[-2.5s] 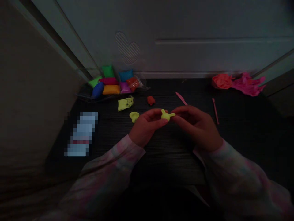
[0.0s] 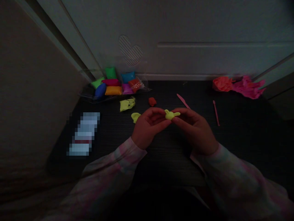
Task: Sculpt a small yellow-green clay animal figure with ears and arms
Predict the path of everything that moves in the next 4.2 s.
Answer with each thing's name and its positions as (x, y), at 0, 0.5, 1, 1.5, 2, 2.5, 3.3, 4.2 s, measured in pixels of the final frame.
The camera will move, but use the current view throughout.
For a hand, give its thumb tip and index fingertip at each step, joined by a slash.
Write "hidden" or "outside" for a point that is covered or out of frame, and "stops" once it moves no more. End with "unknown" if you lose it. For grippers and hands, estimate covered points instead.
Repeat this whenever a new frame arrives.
left hand: (171, 123)/(164, 114) (169, 120)/(166, 113) (167, 119)/(166, 116) (168, 119)/(166, 115) (166, 118)/(164, 114) (166, 118)/(163, 115) (168, 118)/(167, 110) (170, 125)/(169, 109)
right hand: (173, 120)/(172, 113) (172, 122)/(173, 114) (171, 123)/(173, 114) (170, 123)/(172, 115) (170, 123)/(173, 115) (170, 123)/(173, 113) (171, 120)/(170, 114) (176, 126)/(176, 113)

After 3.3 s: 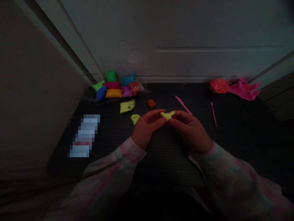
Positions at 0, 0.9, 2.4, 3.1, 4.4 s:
left hand: (167, 120)/(165, 112) (168, 126)/(167, 111) (165, 119)/(162, 113) stops
right hand: (169, 121)/(168, 115) (174, 127)/(174, 115) (175, 117)/(174, 114) (171, 122)/(172, 115) (170, 121)/(170, 117)

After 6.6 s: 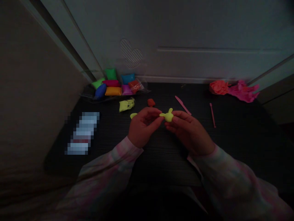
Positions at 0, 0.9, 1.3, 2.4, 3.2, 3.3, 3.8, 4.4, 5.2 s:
left hand: (164, 120)/(161, 113) (164, 118)/(162, 114) (164, 118)/(163, 115) (166, 124)/(170, 113) (168, 123)/(168, 115) (168, 123)/(168, 115) (166, 119)/(164, 114) (159, 116)/(157, 109) (156, 112)/(155, 108)
right hand: (172, 119)/(172, 115) (170, 121)/(172, 115) (170, 122)/(172, 115) (173, 122)/(169, 117) (170, 123)/(169, 118) (170, 124)/(168, 118) (165, 124)/(167, 111) (168, 118)/(168, 108) (167, 119)/(167, 109)

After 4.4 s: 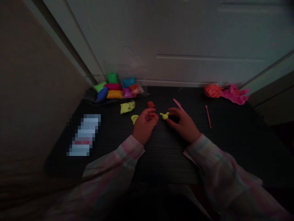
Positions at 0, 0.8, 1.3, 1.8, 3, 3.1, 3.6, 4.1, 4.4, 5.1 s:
yellow-green clay lump: (134, 118) (134, 118) (134, 118) (137, 118) (154, 156) (159, 160) (155, 156) (150, 147) (136, 128) (143, 133)
small yellow-green clay piece: hidden hidden hidden hidden hidden hidden hidden (218, 203) (183, 161) (180, 162)
left hand: (158, 117)/(156, 111) (156, 114)/(155, 110) (155, 114)/(154, 110) (146, 110)/(147, 104) (159, 155)/(156, 153) (162, 160)/(159, 156) (159, 159)/(155, 151) (156, 150)/(152, 145) (139, 131)/(141, 125) (147, 138)/(145, 130)
right hand: (167, 120)/(166, 110) (166, 120)/(166, 111) (167, 121)/(166, 111) (174, 114)/(176, 102) (157, 157)/(158, 155) (169, 154)/(172, 151) (170, 162)/(172, 150) (226, 189)/(220, 185) (200, 157)/(196, 157) (183, 140)/(178, 138)

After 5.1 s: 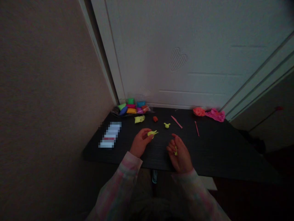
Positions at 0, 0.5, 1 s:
yellow-green clay lump: (152, 133) (157, 149) (151, 146)
small yellow-green clay piece: (175, 151) (166, 154) (175, 159)
left hand: (154, 136)/(152, 132) (158, 148)/(156, 144) (153, 147)/(149, 145)
right hand: (176, 136)/(173, 136) (157, 156)/(155, 145) (169, 164)/(171, 162)

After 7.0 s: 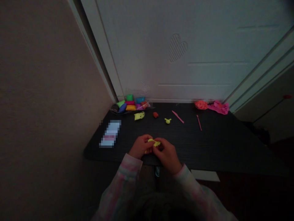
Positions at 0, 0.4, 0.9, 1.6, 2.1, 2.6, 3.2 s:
yellow-green clay lump: (153, 142) (148, 137) (142, 128) (141, 128) (141, 128) (141, 128) (152, 132)
small yellow-green clay piece: (162, 173) (163, 182) (161, 144) (157, 140) (157, 144) (164, 141) (168, 138)
left hand: (156, 142)/(153, 142) (152, 137)/(149, 136) (144, 129)/(143, 122) (154, 130)/(161, 132) (151, 128)/(154, 139) (157, 130)/(163, 129) (153, 133)/(152, 126)
right hand: (154, 146)/(153, 142) (160, 182)/(156, 179) (159, 146)/(155, 141) (160, 144)/(157, 137) (165, 144)/(164, 136) (164, 144)/(159, 136) (168, 138)/(165, 133)

